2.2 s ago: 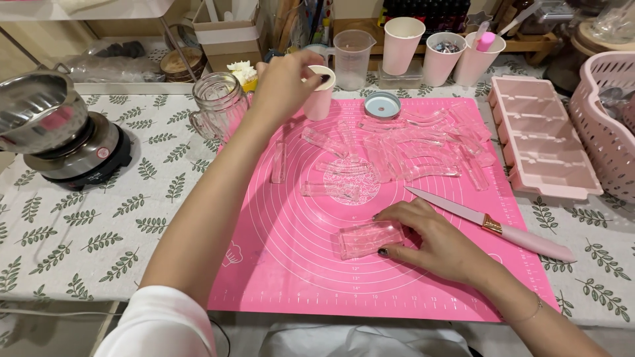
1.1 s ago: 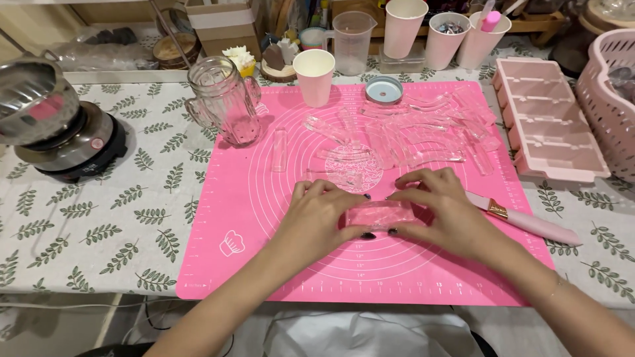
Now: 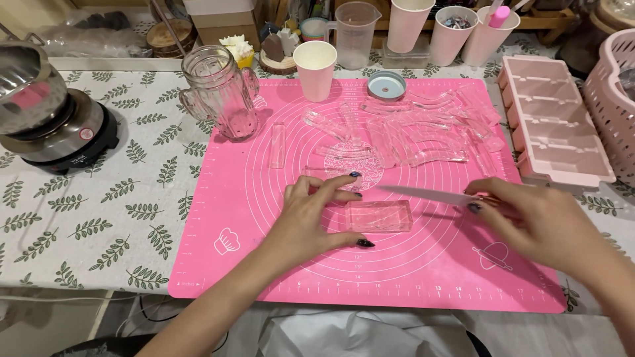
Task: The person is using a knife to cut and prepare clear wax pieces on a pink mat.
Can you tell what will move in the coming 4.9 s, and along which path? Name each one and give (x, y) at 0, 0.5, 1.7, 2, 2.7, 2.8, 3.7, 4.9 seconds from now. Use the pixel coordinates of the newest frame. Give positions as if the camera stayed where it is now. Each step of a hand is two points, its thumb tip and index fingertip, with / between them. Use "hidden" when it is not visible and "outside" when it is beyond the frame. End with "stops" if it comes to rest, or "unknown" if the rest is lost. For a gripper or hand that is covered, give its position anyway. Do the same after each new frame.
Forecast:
pink-handled knife: (471, 202) (422, 200) (411, 206) (418, 205) (414, 208) (413, 209) (417, 210) (418, 209)
left hand: (361, 246)/(354, 178) (360, 239)/(350, 176) (369, 237)/(370, 198) (368, 235)/(368, 203) (368, 231)/(368, 204) (370, 230)/(369, 204) (371, 234)/(369, 202) (340, 207)/(322, 162)
right hand: (486, 207)/(475, 189) (425, 207)/(435, 195) (441, 221)/(429, 201) (454, 218)/(439, 200) (439, 224)/(430, 208) (429, 223)/(429, 211) (424, 228)/(428, 208) (423, 226)/(425, 210)

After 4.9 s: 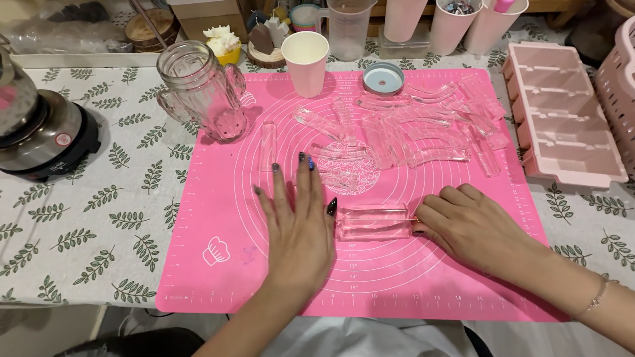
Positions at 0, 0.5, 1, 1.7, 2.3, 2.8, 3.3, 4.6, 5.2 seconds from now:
pink-handled knife: (412, 219) (410, 221) (414, 227) (410, 224) (426, 229) (415, 227) (449, 231) (516, 222) (516, 222)
clear wax block: (373, 222) (373, 222) (373, 222) (373, 222) (385, 227) (377, 226) (379, 226) (371, 231) (372, 224)
left hand: (329, 215)/(308, 169) (332, 217)/(321, 170) (331, 217)/(315, 174) (333, 218)/(319, 173) (370, 236)/(373, 185) (384, 252)/(381, 205) (381, 250)/(382, 210) (369, 246)/(363, 187) (368, 274)/(360, 201)
right hand: (418, 234)/(421, 217) (419, 232)/(418, 211) (419, 236)/(419, 217) (418, 239)/(421, 219) (430, 233)/(427, 217) (425, 234)/(433, 217) (453, 242)/(456, 218) (389, 270)/(369, 233) (390, 291)/(374, 256)

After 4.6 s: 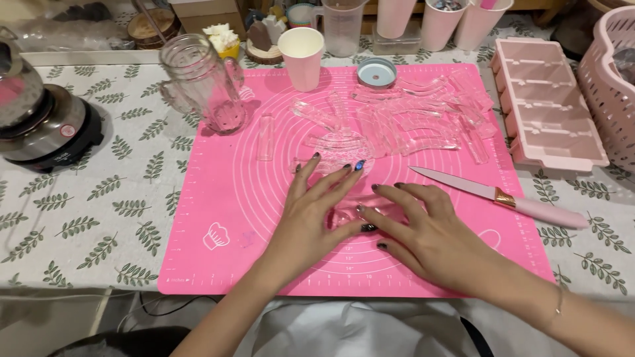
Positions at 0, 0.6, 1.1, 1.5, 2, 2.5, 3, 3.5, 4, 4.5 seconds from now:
pink-handled knife: (501, 197) (501, 197) (501, 197) (501, 197) (481, 191) (464, 186) (493, 192) (508, 177) (498, 186) (457, 194)
clear wax block: (365, 211) (366, 203) (363, 199) (363, 199) (363, 199) (363, 199) (374, 195) (404, 191) (399, 202) (393, 202)
thick clear wax strip: hidden (351, 228) (372, 232) (347, 225) (244, 170) (248, 176) stops
left hand: (363, 225)/(357, 169) (362, 250)/(355, 181) (355, 235)/(358, 192) (353, 251)/(344, 205) (241, 184)/(229, 160) (283, 195)/(260, 147) (372, 198)/(374, 173) (391, 180)/(399, 171) (392, 236)/(397, 185) (371, 216)/(367, 161)
right hand: (383, 247)/(363, 211) (383, 266)/(368, 233) (393, 254)/(398, 225) (368, 238)/(361, 210) (273, 161)/(270, 143) (475, 206)/(478, 183) (502, 207)/(511, 191) (522, 191)/(524, 177) (523, 196)/(512, 179) (466, 204)/(469, 188)

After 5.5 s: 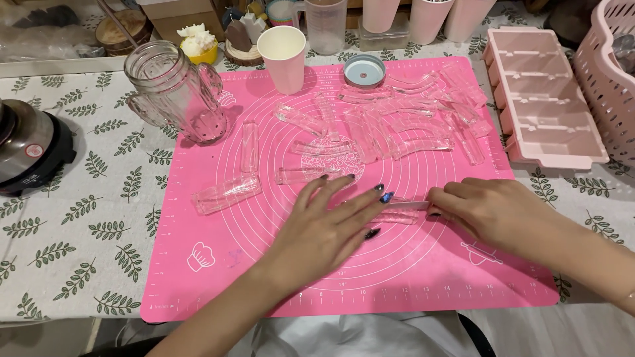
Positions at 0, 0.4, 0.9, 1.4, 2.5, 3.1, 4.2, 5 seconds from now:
pink-handled knife: (422, 205) (419, 213) (418, 211) (418, 213) (421, 211) (427, 217) (441, 245) (528, 222)
clear wax block: (389, 212) (391, 212) (395, 210) (395, 212) (395, 211) (394, 218) (400, 231) (393, 242)
left hand: (369, 233)/(378, 203) (374, 243)/(376, 204) (373, 243)/(376, 204) (373, 241)/(376, 202) (374, 248)/(378, 202) (382, 237)/(381, 191) (379, 251)/(378, 216) (379, 257)/(369, 191)
right hand: (442, 222)/(428, 197) (441, 231)/(432, 211) (436, 229)/(432, 209) (433, 226)/(429, 208) (428, 224)/(439, 215) (433, 220)/(442, 209) (450, 244)/(452, 226) (552, 234)/(544, 210)

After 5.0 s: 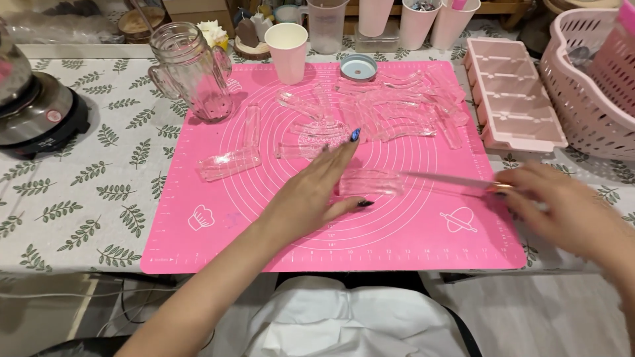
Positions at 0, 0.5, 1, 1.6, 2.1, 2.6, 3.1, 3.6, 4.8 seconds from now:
pink-handled knife: (486, 185) (464, 174) (426, 181) (426, 181) (426, 181) (426, 181) (426, 181) (426, 181) (463, 175)
clear wax block: (372, 183) (372, 186) (380, 193) (363, 189) (363, 189) (363, 189) (356, 186) (373, 190) (360, 181)
thin clear wax strip: hidden (366, 170) (366, 170) (329, 129) (272, 108) (276, 88) (262, 93) (259, 107) (259, 107)
left hand: (362, 204)/(354, 134) (376, 211)/(394, 175) (367, 220)/(386, 186) (328, 147)/(327, 122) (208, 65)/(145, 26) (264, 102)/(269, 91) (265, 96)/(249, 100) (353, 199)/(351, 186) (359, 192)/(357, 180)
right hand: (507, 200)/(501, 181) (472, 189)/(478, 175) (392, 179)/(387, 160) (356, 128)/(355, 109) (283, 86)/(281, 80) (301, 94)/(293, 69) (382, 201)/(375, 178) (388, 205)/(379, 181) (470, 207)/(466, 181)

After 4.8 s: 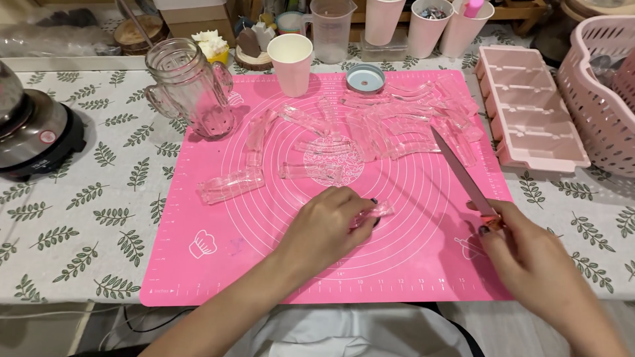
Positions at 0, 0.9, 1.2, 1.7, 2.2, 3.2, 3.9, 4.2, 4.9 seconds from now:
pink-handled knife: (481, 202) (444, 199) (441, 198) (443, 198) (444, 206) (454, 222) (487, 203) (452, 215) (434, 233)
clear wax block: (371, 212) (372, 215) (371, 219) (386, 203) (380, 203) (386, 208) (425, 166) (381, 199) (383, 195)
left hand: (370, 223)/(367, 209) (375, 229)/(363, 212) (369, 206)/(363, 185) (380, 199)/(379, 190) (375, 212)/(368, 189) (376, 218)/(377, 193) (413, 160)/(404, 141) (367, 200)/(365, 175) (364, 192)/(361, 177)
right hand: (489, 236)/(483, 207) (447, 218)/(457, 202) (444, 217)/(452, 202) (446, 215)/(450, 201) (445, 219)/(448, 187) (454, 234)/(460, 197) (489, 220)/(487, 181) (458, 232)/(451, 193) (433, 261)/(427, 212)

